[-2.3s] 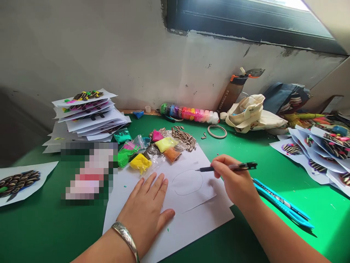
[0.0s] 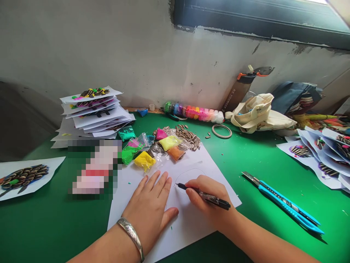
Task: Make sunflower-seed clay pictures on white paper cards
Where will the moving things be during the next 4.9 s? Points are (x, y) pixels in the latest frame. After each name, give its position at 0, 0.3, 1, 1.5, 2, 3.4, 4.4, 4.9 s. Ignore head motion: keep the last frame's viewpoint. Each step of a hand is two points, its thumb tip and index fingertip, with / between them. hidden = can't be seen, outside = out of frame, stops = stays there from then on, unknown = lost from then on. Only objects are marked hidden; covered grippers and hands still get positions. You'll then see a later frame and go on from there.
black pen: (205, 196) (202, 198) (202, 200) (201, 200) (199, 203) (208, 196) (201, 204) (200, 204)
right hand: (189, 192)/(184, 192) (188, 194)/(183, 193) (186, 197)/(181, 195) (185, 198)/(180, 195) (185, 201)/(180, 196) (193, 192)/(189, 195) (186, 202)/(180, 199) (186, 201)/(180, 200)

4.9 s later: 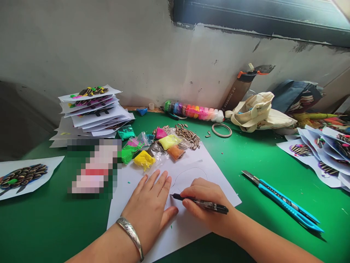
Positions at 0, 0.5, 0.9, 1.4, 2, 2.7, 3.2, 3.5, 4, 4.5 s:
black pen: (200, 203) (213, 189) (222, 166) (214, 178) (211, 182) (212, 180) (212, 181) (211, 182) (211, 181) (220, 170)
left hand: (172, 206)/(171, 181) (173, 206)/(171, 180) (174, 206)/(171, 179) (169, 199)/(166, 174) stops
right hand: (185, 200)/(180, 199) (196, 188)/(191, 189) (213, 159)/(206, 163) (199, 179)/(198, 183) (197, 184)/(196, 187) (198, 182)/(197, 187) (198, 184)/(199, 189) (198, 184)/(198, 190) (198, 184)/(198, 189) (207, 172)/(209, 178)

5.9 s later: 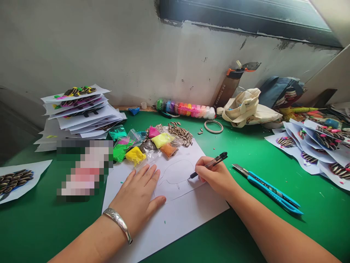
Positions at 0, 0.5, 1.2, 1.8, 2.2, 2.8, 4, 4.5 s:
black pen: (209, 166) (208, 167) (208, 167) (222, 156) (217, 155) (211, 152) stops
left hand: (162, 195)/(159, 172) (163, 196)/(160, 173) (162, 196)/(160, 173) (162, 195)/(160, 173) (161, 196)/(160, 174) (160, 197)/(160, 174) (159, 198)/(161, 174) (153, 197)/(161, 174)
right hand: (198, 169)/(199, 175) (198, 172)/(200, 176) (198, 171)/(200, 176) (206, 153)/(202, 147) (222, 156)/(209, 145) (206, 158)/(195, 150) (187, 141)/(182, 138) (190, 145)/(178, 138)

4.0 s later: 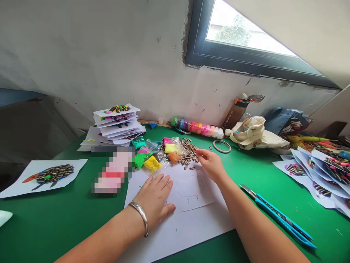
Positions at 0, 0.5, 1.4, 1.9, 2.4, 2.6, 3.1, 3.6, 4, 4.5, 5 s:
small clear bag of orange clay: (174, 157) (174, 157) (174, 157) (174, 157) (174, 157) (173, 155) (176, 173) (184, 180) (183, 183) stops
left hand: (171, 205)/(173, 184) (166, 203)/(174, 183) (170, 182)/(169, 173) (178, 179)/(181, 178) (173, 173)/(177, 178) (171, 169)/(174, 176) (183, 172)/(181, 177) (184, 175)/(182, 183) (185, 175)/(180, 184) (184, 173)/(178, 184) (183, 173)/(179, 184)
right hand: (198, 156)/(194, 152) (200, 160)/(190, 153) (196, 161)/(190, 162) (194, 158)/(189, 158) (183, 146)/(185, 151) (181, 146)/(182, 151) (186, 167)/(187, 176) (192, 177)/(187, 181) (188, 183)/(189, 190) (192, 183)/(194, 197) (192, 184)/(192, 195)

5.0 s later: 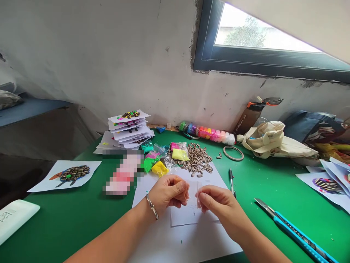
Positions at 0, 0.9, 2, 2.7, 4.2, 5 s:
left hand: (190, 181)/(185, 192) (191, 183)/(186, 194) (193, 181)/(186, 195) (191, 180)/(185, 194) (196, 190)/(188, 195) (193, 185)/(186, 192)
right hand: (199, 194)/(199, 205) (198, 193)/(198, 203) (199, 202)/(198, 202) (197, 199)/(199, 203) (199, 206)/(197, 212) (196, 196)/(189, 194)

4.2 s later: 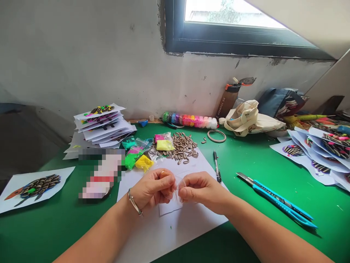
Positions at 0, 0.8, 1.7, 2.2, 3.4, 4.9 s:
small clear bag of orange clay: (177, 186) (175, 184) (175, 193) (169, 192) (177, 196) (177, 193)
left hand: (177, 177)/(171, 184) (174, 173)/(169, 181) (176, 179)/(171, 191) (169, 178)/(169, 190) (174, 182)/(175, 193) (174, 180)/(173, 192)
right hand: (180, 192)/(180, 198) (178, 183)/(172, 183) (180, 195)/(178, 199) (179, 195)/(173, 201) (182, 191)/(176, 197) (180, 192)/(184, 198)

